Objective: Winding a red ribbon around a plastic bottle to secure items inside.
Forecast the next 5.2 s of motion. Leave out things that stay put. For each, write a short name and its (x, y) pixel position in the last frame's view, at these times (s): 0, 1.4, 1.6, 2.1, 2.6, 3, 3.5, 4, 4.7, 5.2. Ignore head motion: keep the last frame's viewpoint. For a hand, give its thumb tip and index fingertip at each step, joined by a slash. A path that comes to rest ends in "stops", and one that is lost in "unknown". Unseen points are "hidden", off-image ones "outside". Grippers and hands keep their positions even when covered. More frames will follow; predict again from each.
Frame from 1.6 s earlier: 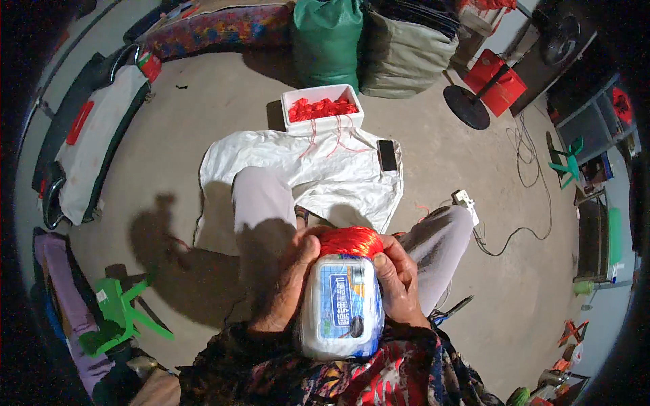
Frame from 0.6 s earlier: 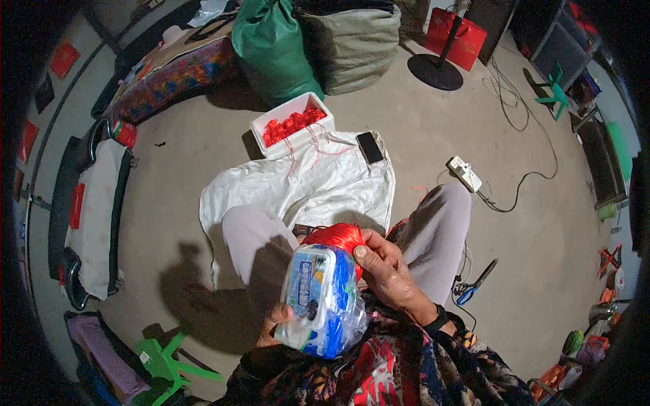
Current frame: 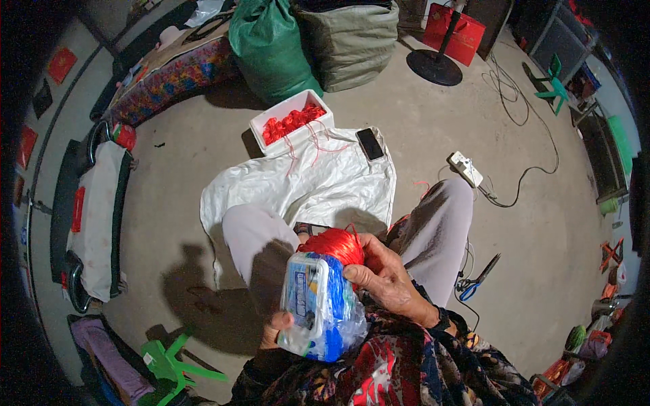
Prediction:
blue and white wet wipes pack: (320, 304) (230, 285) (226, 286) (243, 287) (244, 253) hidden hidden hidden hidden hidden
coil of red ribbon: (333, 245) (350, 224) (358, 227) (347, 235) (352, 231) (341, 236) (346, 245) (344, 246) (350, 235) (352, 235)
left hand: (288, 285)/(311, 271) (236, 322)/(220, 300) (230, 311)/(215, 296) (241, 288)/(242, 283) (230, 256)/(221, 251) (301, 252)/(295, 231) (343, 238)/(342, 232) (333, 258)/(327, 251) (278, 249)/(276, 244) (271, 243)/(271, 239)
right hand: (347, 272)/(339, 244) (368, 207)/(360, 207) (373, 213)/(364, 210) (360, 216)/(354, 220) (370, 215)/(360, 213) (363, 221)/(349, 216) (358, 227)/(342, 226) (359, 226)/(349, 232) (378, 217)/(368, 229) (380, 216)/(370, 227)

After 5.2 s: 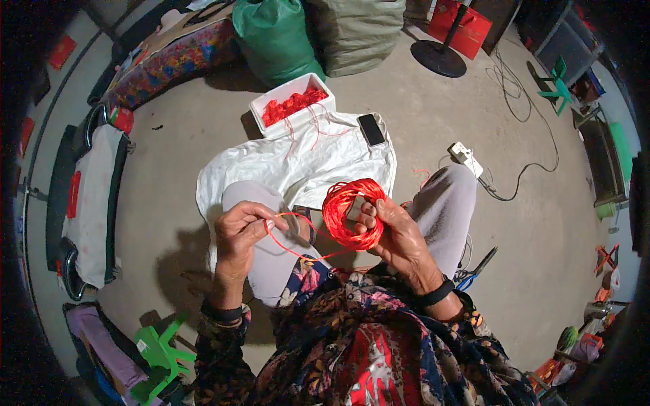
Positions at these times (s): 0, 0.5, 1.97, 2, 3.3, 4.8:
left hand: (269, 221)/(269, 217) (268, 229)/(274, 218) (283, 217)/(289, 222) (287, 213)/(292, 220) (286, 225)/(310, 216) (295, 240)/(301, 233)
right hand: (384, 196)/(373, 207) (384, 196)/(372, 208) (379, 202)/(371, 201) (379, 202)/(371, 201) (374, 207)/(364, 201) (374, 209)/(364, 206)

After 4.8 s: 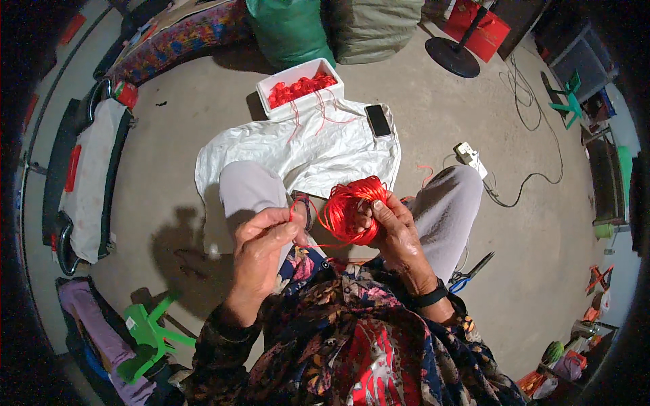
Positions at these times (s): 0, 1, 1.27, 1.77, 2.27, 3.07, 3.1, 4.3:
left hand: (293, 227)/(300, 220) (282, 246)/(295, 246) (297, 254)/(316, 252) (313, 272)/(334, 277) (299, 218)/(312, 222) (237, 230)/(248, 224) (237, 231)/(249, 226) (233, 262)/(251, 242)

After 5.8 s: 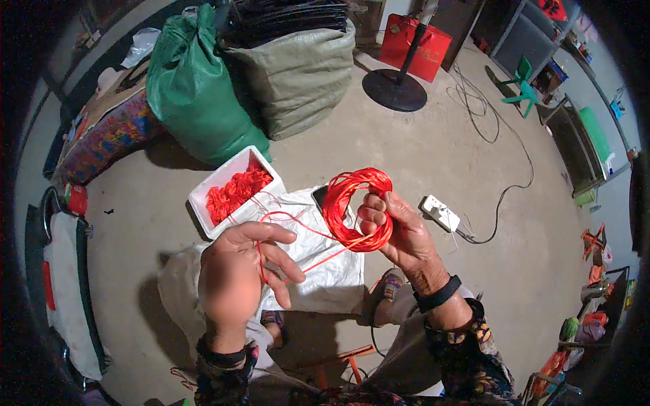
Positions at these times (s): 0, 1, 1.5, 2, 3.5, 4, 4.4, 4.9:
coil of red ribbon: (357, 209) (354, 210) (363, 206) (356, 208) (330, 224) (323, 230) stops
left hand: (242, 249)/(277, 235) (271, 255)/(265, 253) (269, 209)/(281, 240) (234, 213)/(266, 228) (315, 227)/(306, 208) (315, 224)/(299, 211) (307, 222)/(308, 222) (294, 218)/(307, 223)
right hand: (391, 194)/(380, 196) (382, 192)/(371, 191) (386, 191)/(382, 193) (381, 191)/(374, 194) (348, 207)/(338, 206) (337, 213)/(327, 213) stops

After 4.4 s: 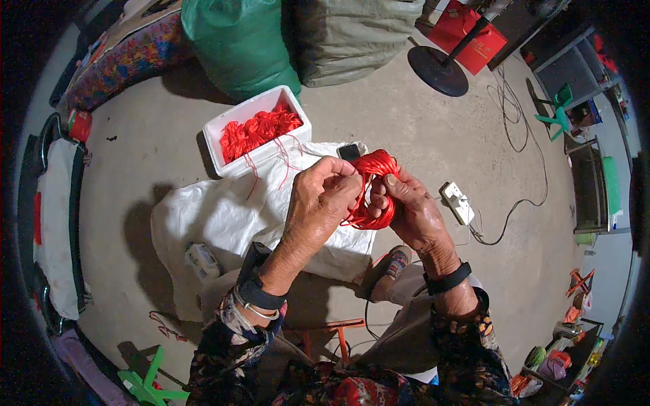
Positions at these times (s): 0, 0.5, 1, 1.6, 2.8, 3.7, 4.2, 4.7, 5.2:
coil of red ribbon: (371, 189) (370, 188) (380, 183) (380, 185) (355, 204) (362, 197) (359, 206) (358, 209) (360, 204)
left hand: (359, 175)/(354, 176) (347, 167)/(355, 177) (288, 143)/(300, 142) (308, 162)/(331, 163) (340, 183)/(338, 198) (357, 211)/(349, 225) (363, 209)/(353, 222) (356, 205)/(344, 213) (344, 190)/(342, 197)
right hand: (391, 175)/(377, 169) (392, 174)/(380, 173) (405, 167)/(392, 167) (402, 170)/(391, 171) (374, 187)/(366, 191) (377, 186)/(365, 181) (368, 193)/(358, 184) (365, 197)/(355, 191) (377, 193)/(366, 186)

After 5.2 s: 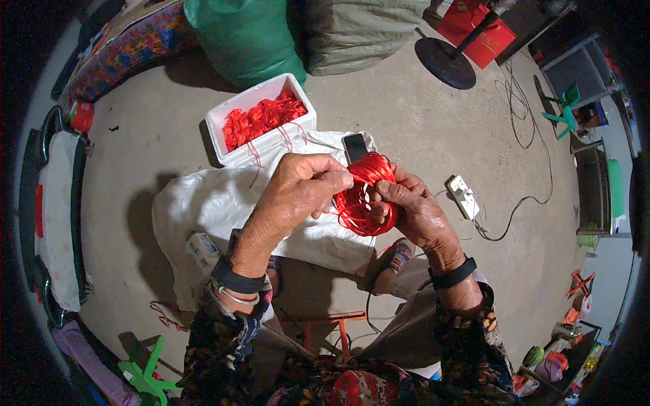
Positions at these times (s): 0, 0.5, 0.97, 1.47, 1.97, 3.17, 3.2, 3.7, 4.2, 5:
coil of red ribbon: (366, 194) (369, 190) (373, 188) (369, 186) (359, 186) (354, 172) (355, 172) (333, 166) (305, 159) (327, 186)
left hand: (349, 179)/(347, 186) (331, 162)/(333, 164) (353, 178)/(355, 176) (368, 183)/(374, 192) (369, 180)/(373, 185) (375, 190)/(369, 169) (373, 189)/(369, 170) (318, 164)/(333, 163) (287, 174)/(288, 164) (328, 162)/(335, 161)
right hand: (384, 183)/(372, 175) (389, 176)/(379, 173) (388, 175)/(377, 171) (376, 183)/(368, 179) (363, 194)/(359, 182) (358, 207)/(361, 176) (358, 205)/(361, 176) (323, 199)/(326, 176) (296, 247)/(285, 212) (323, 192)/(318, 185)

